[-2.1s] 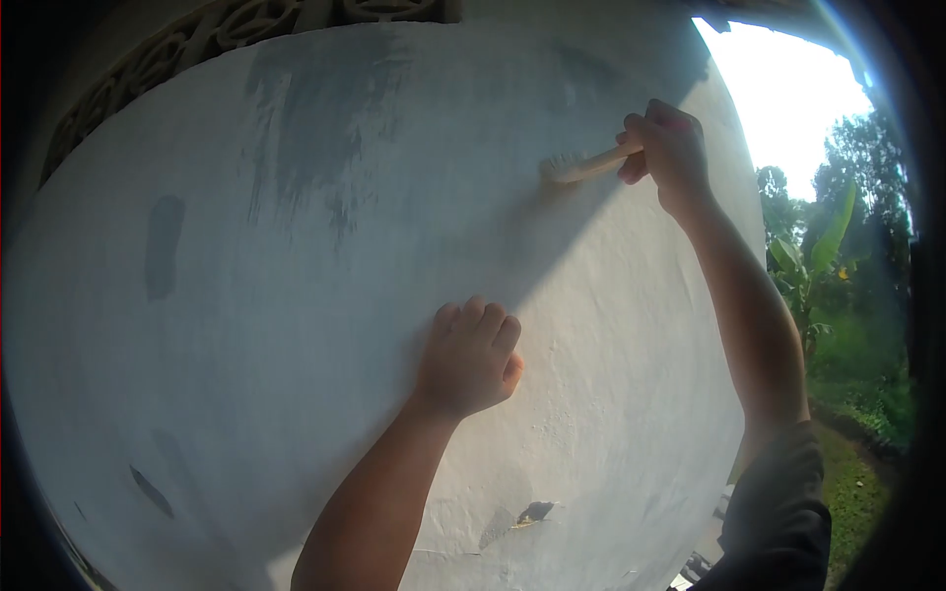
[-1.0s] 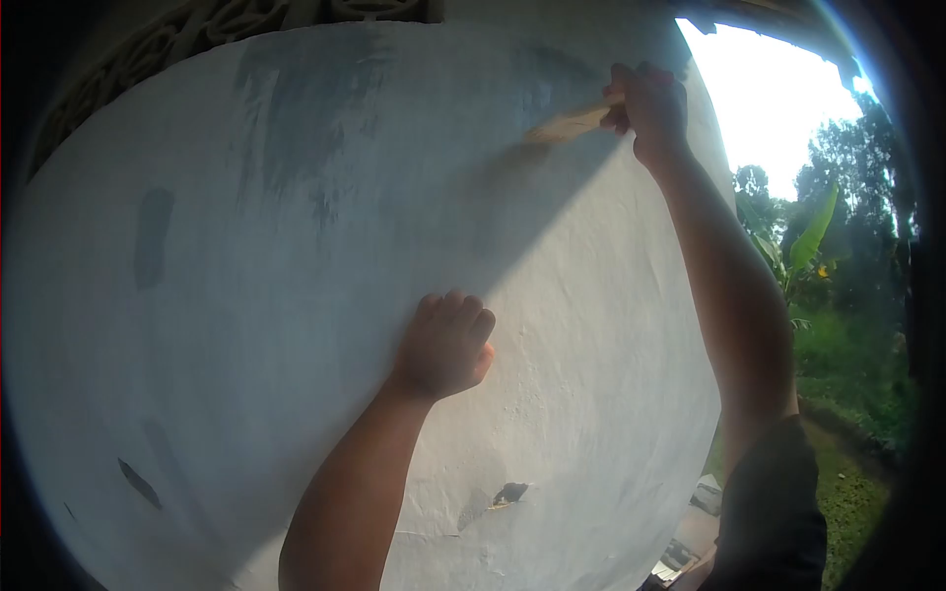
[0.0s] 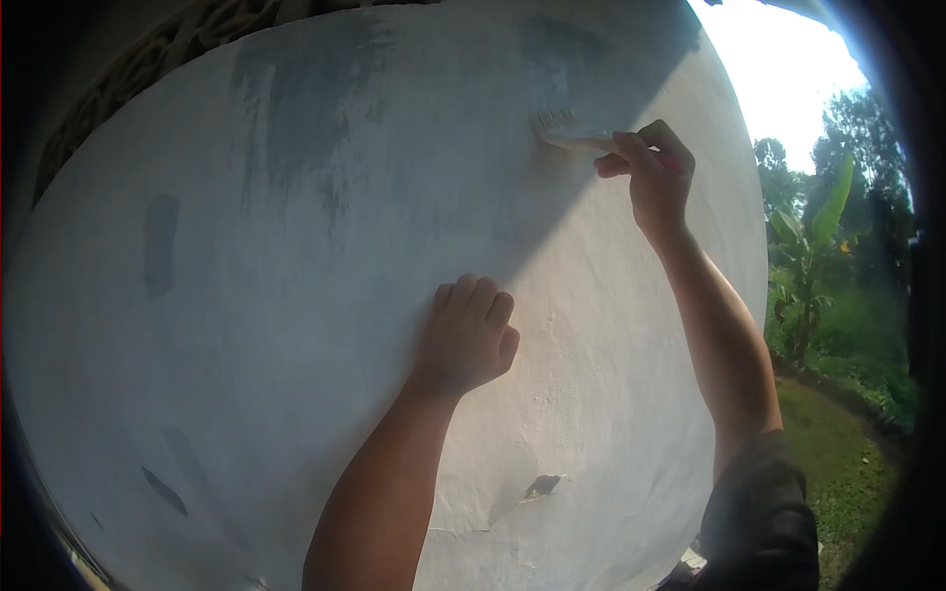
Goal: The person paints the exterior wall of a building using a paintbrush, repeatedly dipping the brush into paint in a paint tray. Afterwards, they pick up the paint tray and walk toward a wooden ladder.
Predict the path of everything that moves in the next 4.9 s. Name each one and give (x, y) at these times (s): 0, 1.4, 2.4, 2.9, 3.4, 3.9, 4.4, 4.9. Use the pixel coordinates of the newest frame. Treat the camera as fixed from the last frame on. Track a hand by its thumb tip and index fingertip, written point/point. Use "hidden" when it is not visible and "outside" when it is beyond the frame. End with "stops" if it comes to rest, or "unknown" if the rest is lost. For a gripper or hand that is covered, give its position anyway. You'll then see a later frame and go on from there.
red-tipped paintbrush: (599, 142) outside outside outside outside outside outside outside
left hand: (492, 323)/(496, 318) outside outside outside outside outside outside outside
right hand: (622, 137)/(627, 150) outside outside outside outside outside outside outside

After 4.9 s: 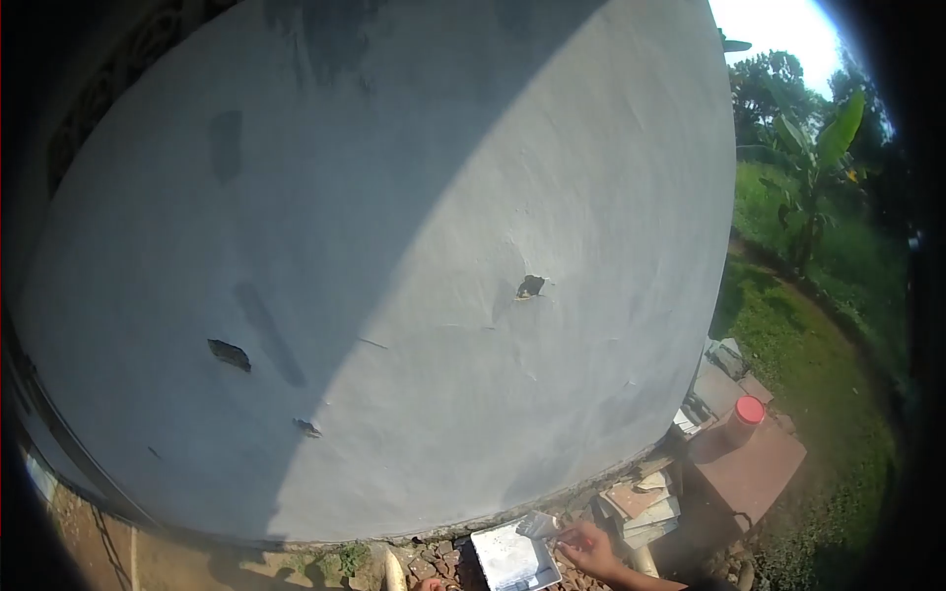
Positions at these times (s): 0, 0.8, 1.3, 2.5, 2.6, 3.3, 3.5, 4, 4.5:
red-tipped paintbrush: (553, 533) (549, 187) (481, 56) (475, 15) (470, 58) (481, 111) (499, 117) (491, 107) (491, 178)
left hand: (444, 579)/(441, 575) (404, 271)/(407, 253) (409, 218)/(410, 191) (408, 220)/(410, 195) unknown
right hand: (558, 548)/(560, 540) (572, 200)/(567, 183) (490, 76)/(485, 68) (488, 11)/(487, 10) (487, 64)/(484, 63) (491, 130)/(487, 125) (508, 112)/(507, 111) (505, 117)/(501, 117) (508, 188)/(506, 189)

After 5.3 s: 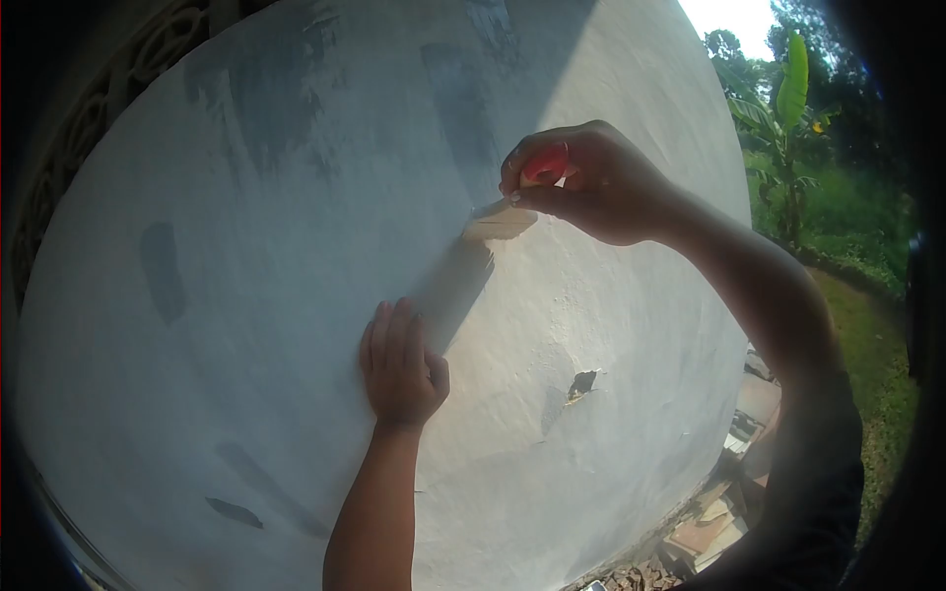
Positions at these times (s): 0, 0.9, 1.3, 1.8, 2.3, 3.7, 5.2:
red-tipped paintbrush: (514, 207) (444, 151) (432, 175) (464, 258) (462, 57) (542, 78) (557, 120)
right hand: (522, 195)/(517, 193) (460, 154)/(450, 143) (456, 192)/(448, 189) (495, 274)/(491, 271) (479, 63)/(474, 55) (557, 48)/(562, 48) (568, 99)/(575, 97)

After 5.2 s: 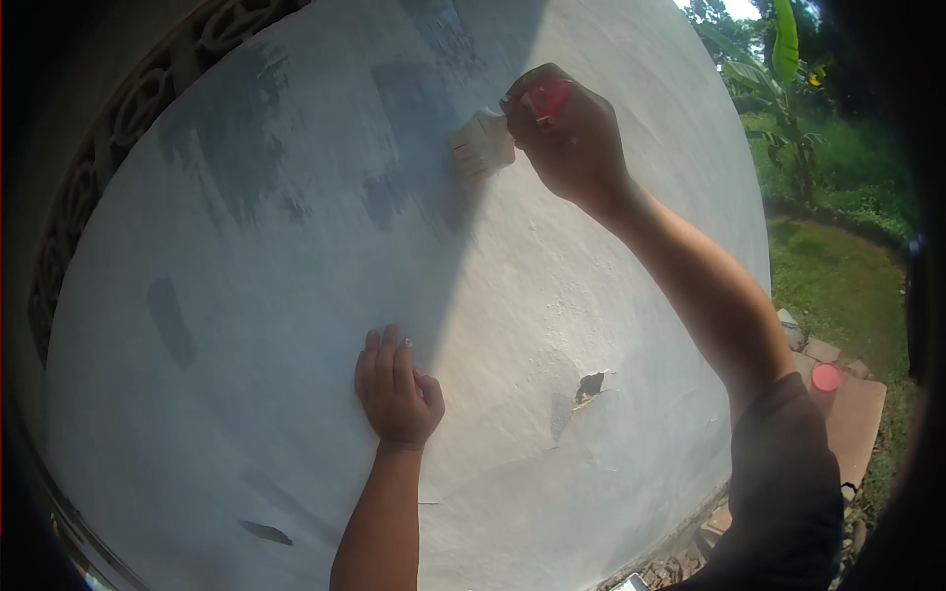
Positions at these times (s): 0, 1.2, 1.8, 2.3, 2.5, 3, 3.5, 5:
red-tipped paintbrush: (503, 129) (452, 69) (412, 54) (480, 190) (423, 50) (425, 23) (578, 544) outside
white-coated paint tray: (631, 584) (631, 584) (631, 584) (631, 584) (631, 584) (631, 584) (631, 584) outside
left hand: (413, 370)/(405, 339) (410, 374)/(404, 343) (407, 374)/(400, 339) (410, 377)/(403, 344) (407, 377)/(402, 344) (411, 377)/(406, 342) (423, 420)/(411, 393) outside
right hand: (509, 103)/(517, 100) (455, 47)/(456, 49) (419, 37)/(414, 37) (490, 177)/(489, 174) (434, 43)/(428, 38) (429, 29)/(425, 26) (585, 563)/(580, 557) outside

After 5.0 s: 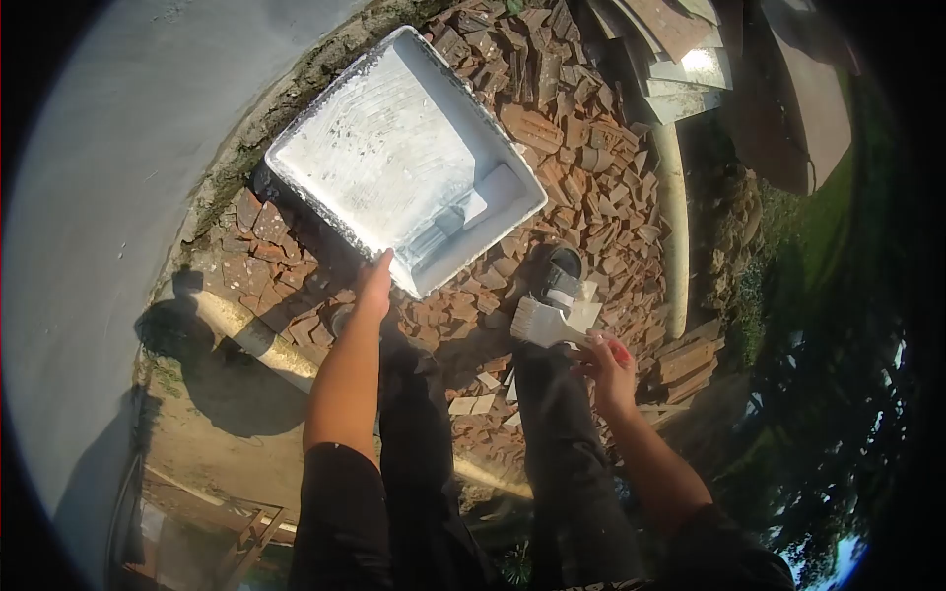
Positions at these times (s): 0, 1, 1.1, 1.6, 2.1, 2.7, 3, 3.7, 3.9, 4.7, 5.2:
red-tipped paintbrush: (568, 334) hidden outside outside hidden outside outside outside outside outside outside
white-coated paint tray: (405, 160) (330, 584) (340, 587) outside outside outside outside outside outside (309, 588) (284, 587)
left hand: (389, 254)/(375, 262) outside outside outside outside outside outside outside outside outside outside

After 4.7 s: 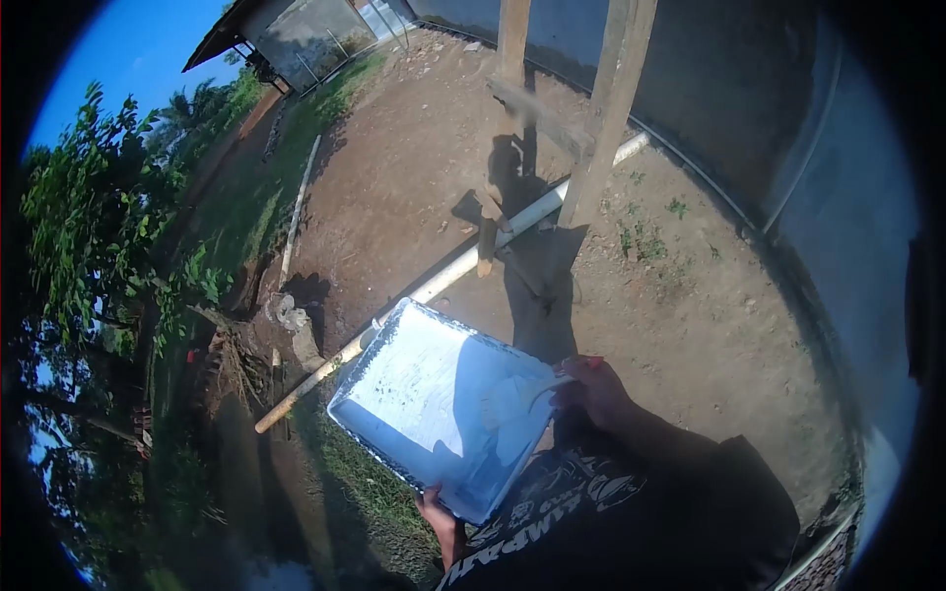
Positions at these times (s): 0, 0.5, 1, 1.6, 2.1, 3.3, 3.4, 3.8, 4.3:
red-tipped paintbrush: (538, 389) (400, 234) (393, 213) (380, 227) (353, 201) (344, 179) (340, 181) (336, 189) (333, 185)
white-coated paint tray: (443, 408) (372, 255) (381, 204) (393, 184) (371, 165) (344, 160) stops
left hand: (435, 483)/(429, 474) (333, 306)/(341, 303) (336, 242)/(357, 233) (349, 207)/(364, 203) (334, 188)/(351, 180) (308, 183)/(320, 182) stops
right hand: (571, 360)/(557, 367) (416, 219)/(415, 228) (409, 210)/(411, 216) (388, 233)/(395, 235) (353, 205)/(363, 208) (346, 171)/(353, 176) (342, 172)/(349, 178) (340, 183)/(347, 188) (337, 178)/(343, 184)

